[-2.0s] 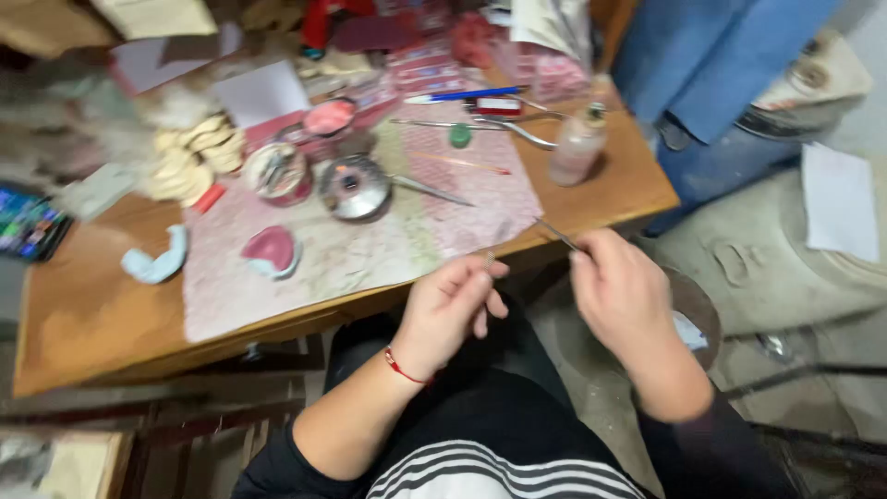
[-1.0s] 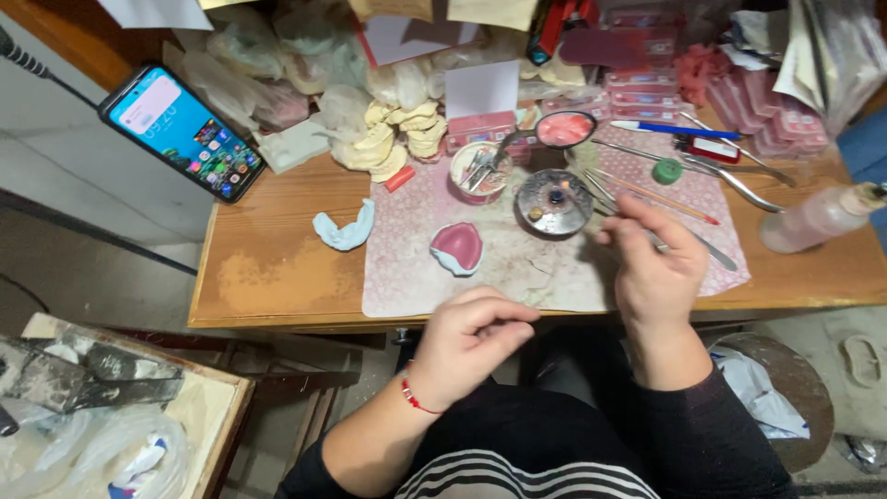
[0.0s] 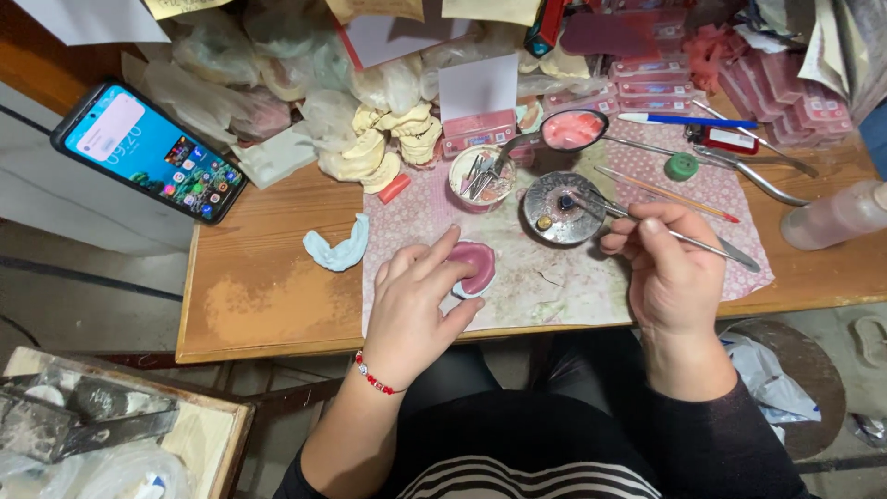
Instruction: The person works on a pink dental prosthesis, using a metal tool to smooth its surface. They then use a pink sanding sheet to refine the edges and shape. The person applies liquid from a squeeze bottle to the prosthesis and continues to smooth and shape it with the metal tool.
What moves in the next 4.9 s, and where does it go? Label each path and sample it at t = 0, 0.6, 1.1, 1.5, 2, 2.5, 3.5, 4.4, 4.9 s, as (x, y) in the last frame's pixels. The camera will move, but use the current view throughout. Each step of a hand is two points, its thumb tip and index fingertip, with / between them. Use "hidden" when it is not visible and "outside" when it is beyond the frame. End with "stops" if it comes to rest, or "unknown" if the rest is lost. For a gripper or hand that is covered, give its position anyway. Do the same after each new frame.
thin metal carving tool: (649, 227) (653, 230) (645, 228) (644, 229) (644, 229) (647, 230) (612, 277) (576, 310) (575, 322)
left hand: (480, 304)/(472, 273) (480, 305)/(475, 269) (481, 304)/(472, 270) (461, 299)/(472, 271) (477, 300)/(474, 269) (466, 296)/(474, 271) stops
right hand: (646, 220)/(638, 213) (656, 219)/(634, 212) (656, 222)/(630, 213) (652, 224)/(630, 213) (652, 225)/(630, 214) (652, 224)/(631, 214) (594, 266)/(575, 245) (551, 299)/(533, 295) (551, 314)/(533, 311)

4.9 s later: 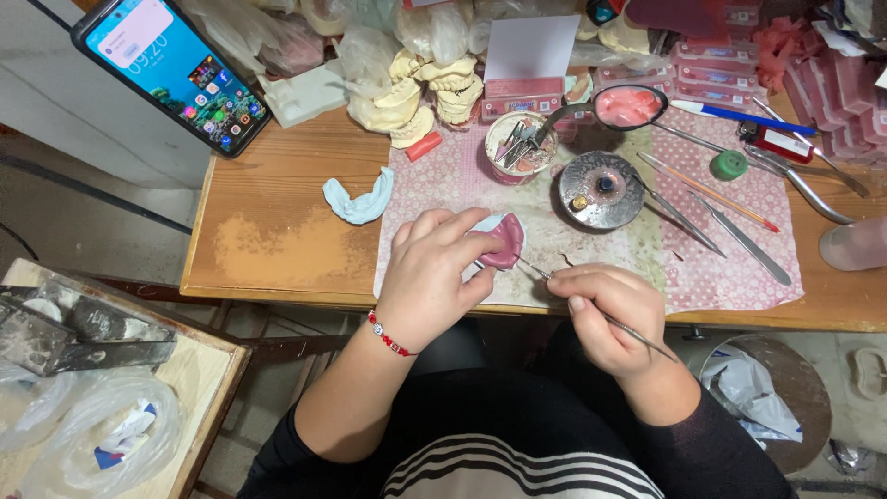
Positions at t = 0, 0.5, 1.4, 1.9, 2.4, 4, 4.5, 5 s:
thin metal carving tool: (596, 308) (641, 295) (602, 301) (597, 313) (591, 325) hidden hidden hidden
dental cast with pink plate: (499, 241) (499, 241) (502, 247) (501, 247) (499, 251) (460, 270) (71, 468) (128, 395)
left hand: (487, 271)/(499, 251) (495, 274)/(498, 247) (498, 284)/(501, 252) (498, 286)/(501, 255) (498, 287)/(500, 257) (474, 284)/(477, 263) (135, 449)/(96, 454) (167, 391)/(143, 378)
right hand: (572, 296)/(553, 291) (604, 281)/(579, 269) (580, 292)/(559, 281) (575, 302)/(554, 297) (567, 312)/(547, 306) unknown

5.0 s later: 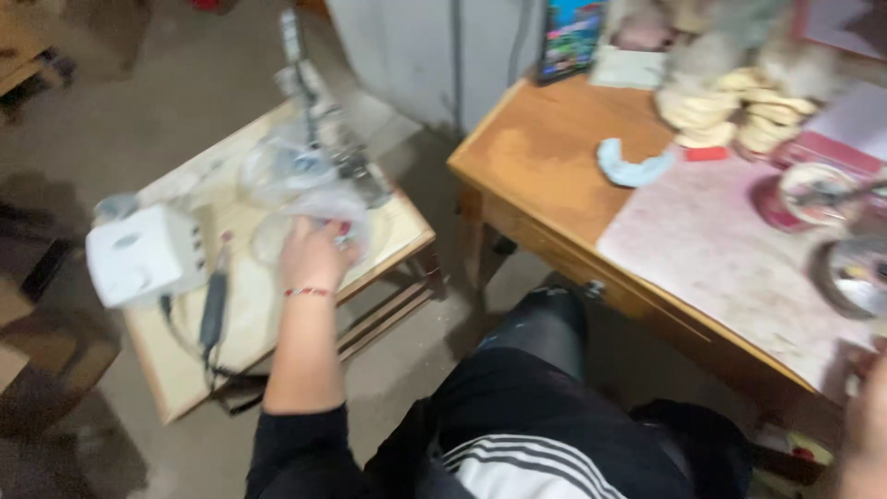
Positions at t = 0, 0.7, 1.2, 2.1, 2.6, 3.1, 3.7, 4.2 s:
light blue horseshoe dental cast: (633, 168) (615, 183) (432, 180) (731, 302) stops
pink sheet: outside outside outside outside outside outside outside (879, 299)
left hand: (358, 248)/(346, 228) (622, 210)/(611, 138) (457, 220)/(385, 109) (724, 344)/(754, 240) (751, 342)/(769, 230) (801, 246)/outside (799, 248)/outside (872, 236)/(841, 234)
right hand: (877, 348)/(867, 341) (864, 366)/(856, 358) (506, 189)/(582, 143) outside outside outside outside (882, 298)/outside

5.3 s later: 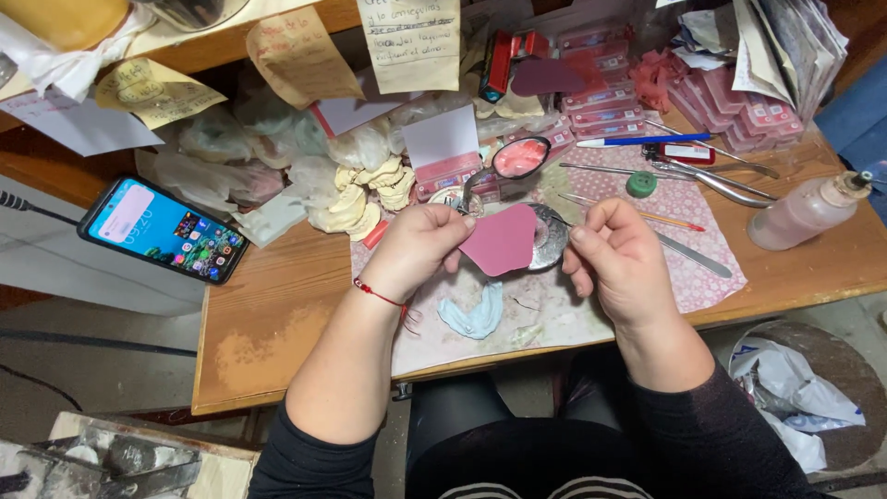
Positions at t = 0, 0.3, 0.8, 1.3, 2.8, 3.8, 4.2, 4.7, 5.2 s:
pink sheet: (500, 240) (530, 239) (531, 249) (550, 222) (526, 254) (525, 263) (507, 242) (519, 232) (529, 245)
left hand: (468, 221)/(473, 237) (494, 240)/(492, 234) (479, 220)/(456, 213) (472, 210)/(454, 217) (494, 242)/(497, 236) (497, 240)/(494, 253) (481, 223)/(480, 243) (493, 239)/(497, 231) (470, 212)/(444, 219)
right hand: (575, 228)/(589, 228) (605, 233)/(581, 222) (562, 256)/(583, 241) (584, 228)/(608, 224) (563, 244)/(580, 223) (557, 255)/(581, 243) (579, 223)/(601, 221) (603, 231)/(582, 222) (569, 248)/(588, 232)

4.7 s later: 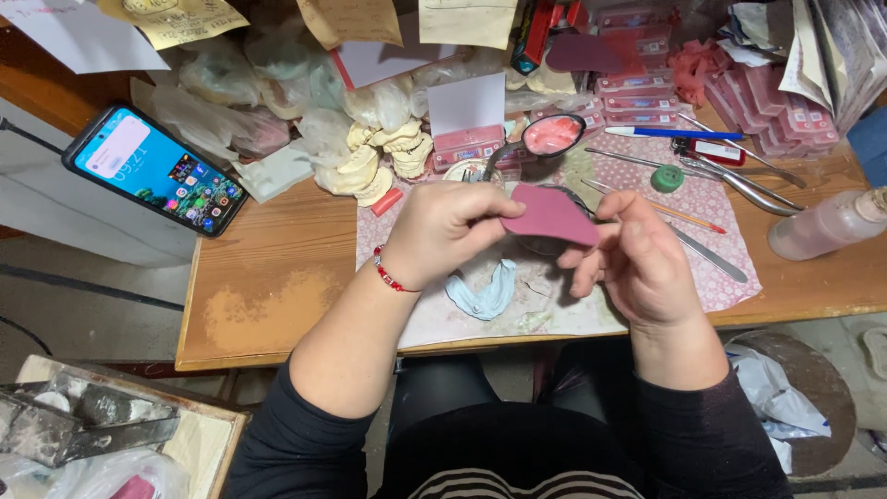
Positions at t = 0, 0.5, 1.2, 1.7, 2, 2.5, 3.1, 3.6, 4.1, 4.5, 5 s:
pink sheet: (550, 216) (550, 231) (547, 222) (531, 209) (558, 220) (562, 224) (577, 213) (532, 228) (554, 202) (597, 190) (556, 224)
left hand: (517, 221)/(522, 213) (494, 190)/(466, 195) (521, 226)/(517, 245) (505, 208)/(504, 225) (510, 208)/(520, 204) (501, 193)/(508, 178) (516, 208)/(503, 228) (503, 203)/(500, 221) (505, 206)/(519, 202) (504, 207)/(494, 190) (493, 186)/(472, 182)
right hand: (631, 225)/(608, 214) (587, 239)/(610, 225) (584, 237)/(609, 226) (613, 211)/(635, 210) (634, 216)/(610, 206) (595, 230)/(618, 213) (608, 220)/(636, 211) (596, 222)/(620, 219) (640, 217)/(617, 219) (630, 212)/(653, 203) (590, 238)/(610, 225)

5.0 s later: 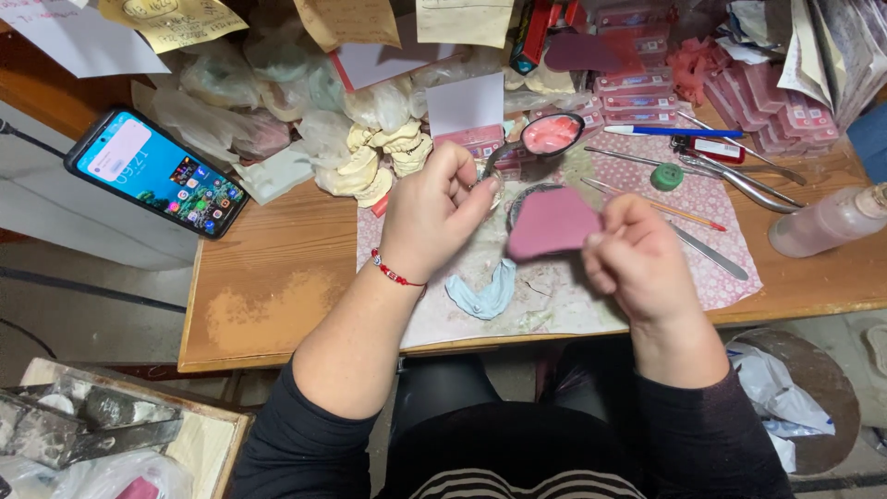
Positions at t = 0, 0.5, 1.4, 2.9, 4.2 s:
pink sheet: (554, 223) (544, 214) (557, 227) (519, 209) (542, 236)
left hand: (492, 186)/(470, 182) (511, 221)/(512, 238) (510, 214)/(514, 211) (485, 193)/(490, 209) (489, 189)/(467, 182)
right hand: (588, 237)/(609, 224) (587, 230)/(610, 223) (612, 221)/(610, 212) (605, 217)/(627, 212) (576, 252)/(599, 233)

